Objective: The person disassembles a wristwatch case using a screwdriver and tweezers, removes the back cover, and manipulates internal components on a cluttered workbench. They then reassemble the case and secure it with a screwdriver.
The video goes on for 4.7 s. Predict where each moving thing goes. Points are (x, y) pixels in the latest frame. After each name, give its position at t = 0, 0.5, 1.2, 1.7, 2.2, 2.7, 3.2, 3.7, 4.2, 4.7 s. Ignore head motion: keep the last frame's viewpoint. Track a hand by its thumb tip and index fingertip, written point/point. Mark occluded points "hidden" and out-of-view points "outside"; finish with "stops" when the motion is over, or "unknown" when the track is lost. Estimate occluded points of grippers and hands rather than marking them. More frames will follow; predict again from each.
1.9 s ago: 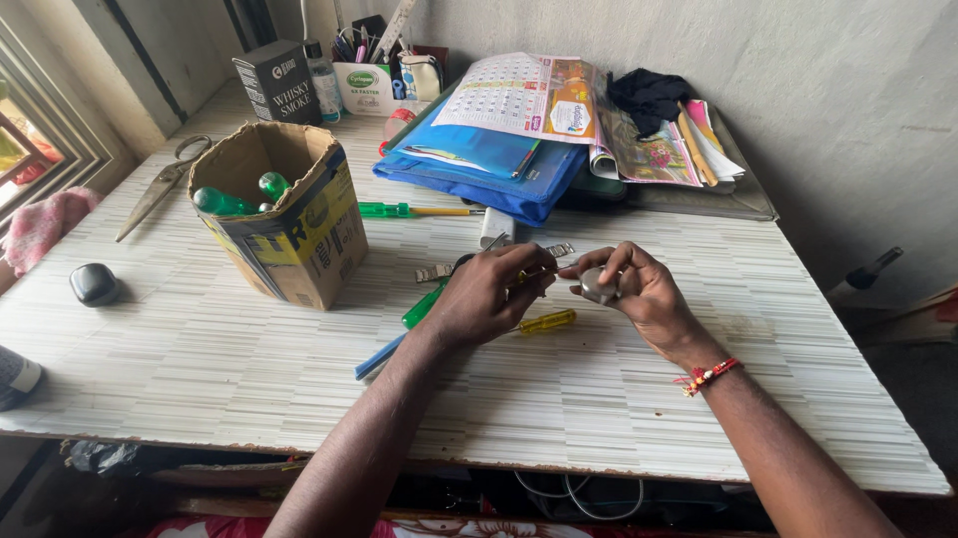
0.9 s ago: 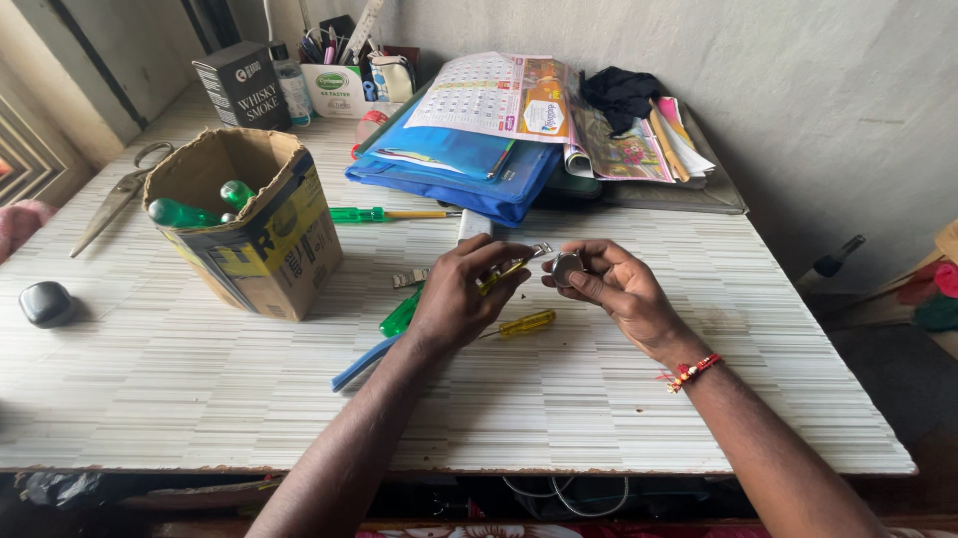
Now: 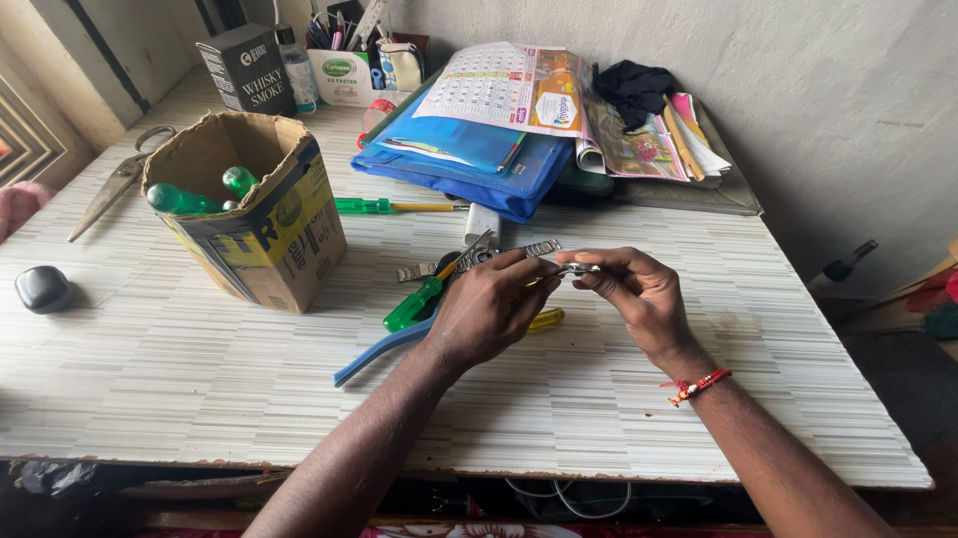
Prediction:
round metal watch case: (581, 269) (580, 269) (568, 275) (565, 276) (563, 285) (568, 276) (572, 276) (566, 278) (559, 282) (556, 289)
left hand: (551, 286)/(552, 273) (550, 287)/(553, 274) (543, 289)/(545, 280) (543, 292)/(544, 285) (537, 295)/(532, 292) (538, 286)/(540, 277) (537, 286)/(544, 274) (537, 287)/(544, 274) (535, 294)/(539, 281) (540, 300)/(534, 288)
right hand: (590, 275)/(578, 262) (591, 278)/(579, 262) (579, 284)/(570, 267) (576, 285)/(567, 268) (575, 292)/(558, 279) (569, 284)/(563, 267) (568, 289)/(565, 266) (564, 292)/(561, 271) (564, 296)/(553, 279) (563, 294)/(548, 278)

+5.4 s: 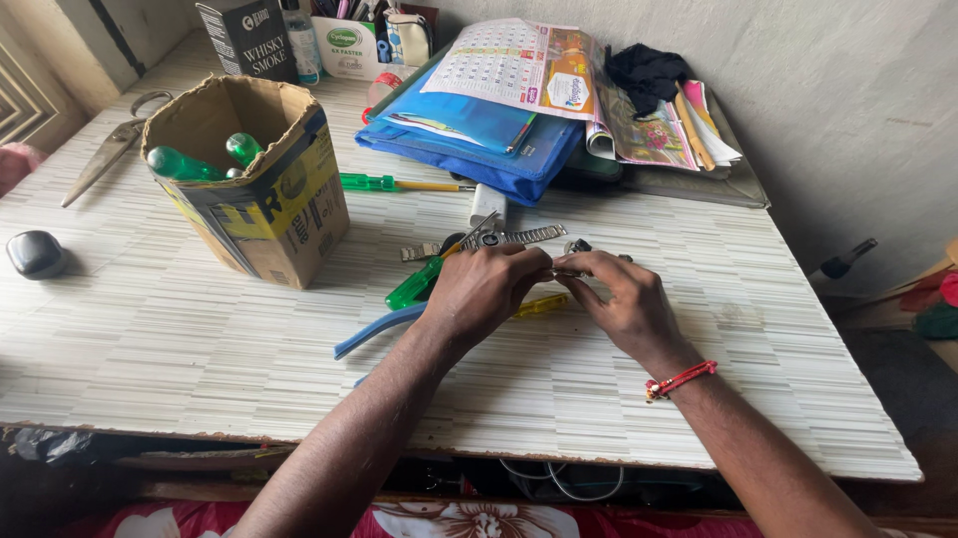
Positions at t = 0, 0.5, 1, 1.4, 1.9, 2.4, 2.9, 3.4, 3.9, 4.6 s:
round metal watch case: (567, 272) (587, 253) (576, 270) (572, 263) (578, 277) (581, 277) (584, 275) (588, 272) (591, 271) (597, 269)
small yellow screwdriver: (539, 305) (558, 302) (537, 241) (568, 207) hidden hidden hidden (586, 220) (579, 248) (572, 259)
left hand: (544, 275)/(540, 269) (557, 310)/(541, 274) (529, 218)/(534, 200) (553, 150)/(552, 200) (560, 168)/(561, 208) (569, 178)/(569, 213) (584, 180)/(589, 224) (614, 219)/(591, 229) (599, 286)/(587, 256) (589, 280)/(569, 263)
right hand: (566, 284)/(562, 264) (580, 261)/(580, 243) (565, 278)/(559, 265) (566, 269)/(560, 278) (561, 295)/(561, 256) (554, 285)/(567, 238) (565, 269)/(570, 242) (571, 278)/(577, 249) (562, 303)/(571, 260) (575, 295)/(578, 256)

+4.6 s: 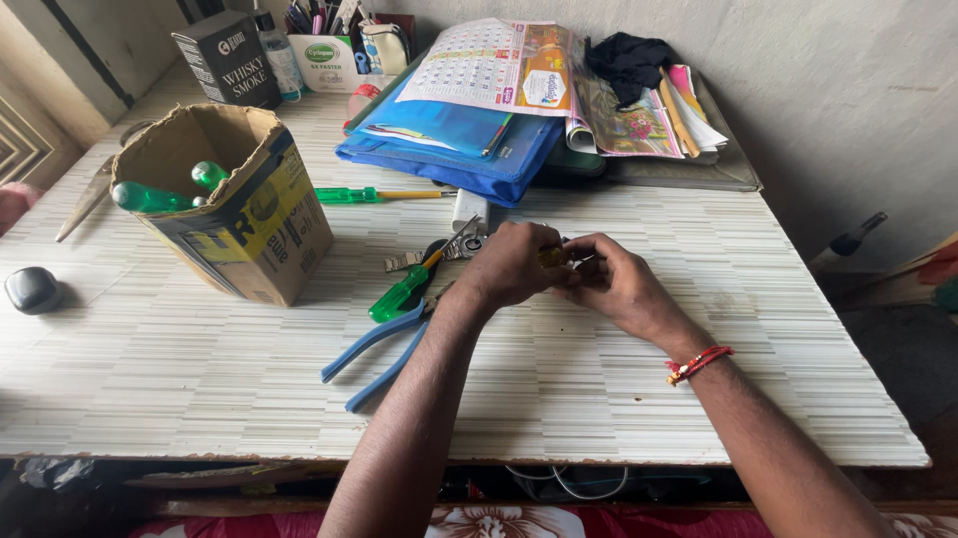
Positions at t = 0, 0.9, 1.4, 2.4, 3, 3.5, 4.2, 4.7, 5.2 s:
round metal watch case: (581, 265) (562, 270) (562, 272) (567, 280) hidden hidden (561, 278) stops
left hand: (573, 276)/(553, 260) (544, 181)/(551, 216) (550, 180)/(557, 223) (564, 193)/(567, 236) (576, 196)/(573, 235) (569, 197)/(566, 235) (553, 209)/(562, 202) (549, 210)/(559, 210) (524, 197)/(531, 195)
right hand: (560, 292)/(562, 252) (568, 290)/(563, 257) (570, 289)/(562, 260) (568, 293)/(558, 272) (569, 290)/(564, 270) (568, 292)/(566, 273) (566, 295)/(561, 259) stops

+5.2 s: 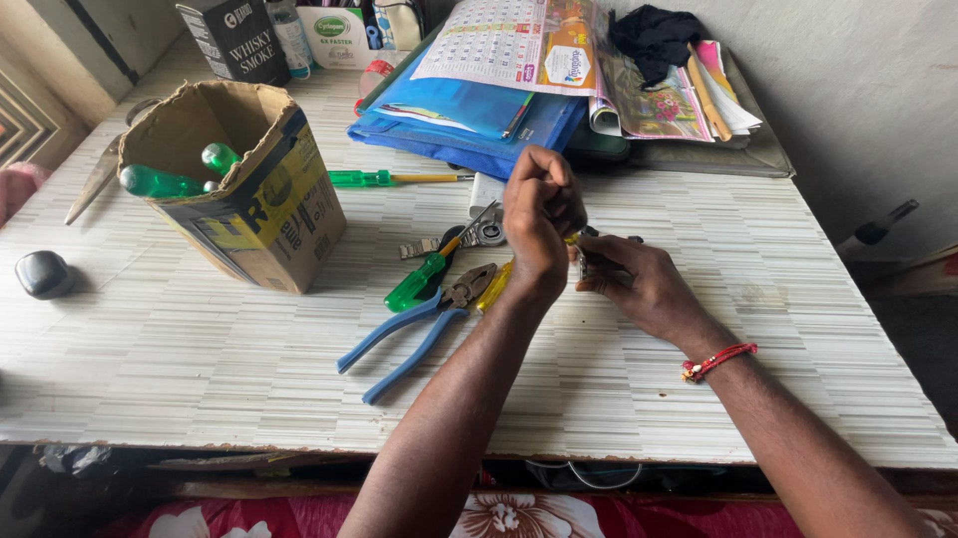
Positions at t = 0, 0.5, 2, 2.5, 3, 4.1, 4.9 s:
round metal watch case: (581, 267) (582, 266) (583, 258) (586, 260) (588, 261) hidden (592, 243)
small yellow screwdriver: (569, 235) (570, 237) (577, 215) (569, 221) (562, 227) hidden hidden
left hand: (550, 182)/(558, 180) (556, 184)/(564, 182) (578, 174)/(584, 200) (583, 189)/(588, 209) (557, 193)/(569, 213) (619, 184)/(603, 219) (574, 192)/(569, 206)

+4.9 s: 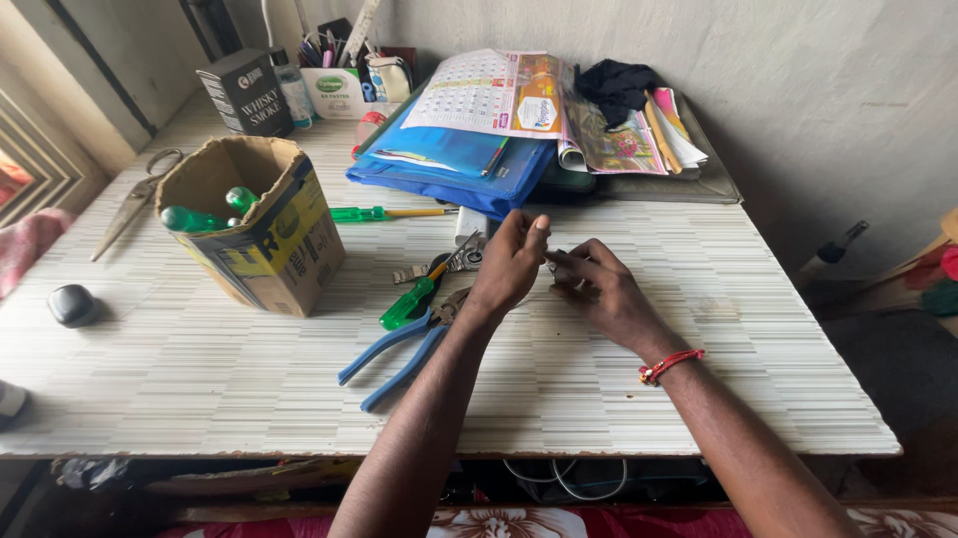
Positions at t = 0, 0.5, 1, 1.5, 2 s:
short green-handled screwdriver: (416, 293) (442, 273) (400, 268) (368, 286) (368, 286)
left hand: (544, 221)/(542, 233) (457, 282)/(454, 256) (395, 281)/(395, 263) (473, 271)/(456, 255) (484, 272)/(464, 242)

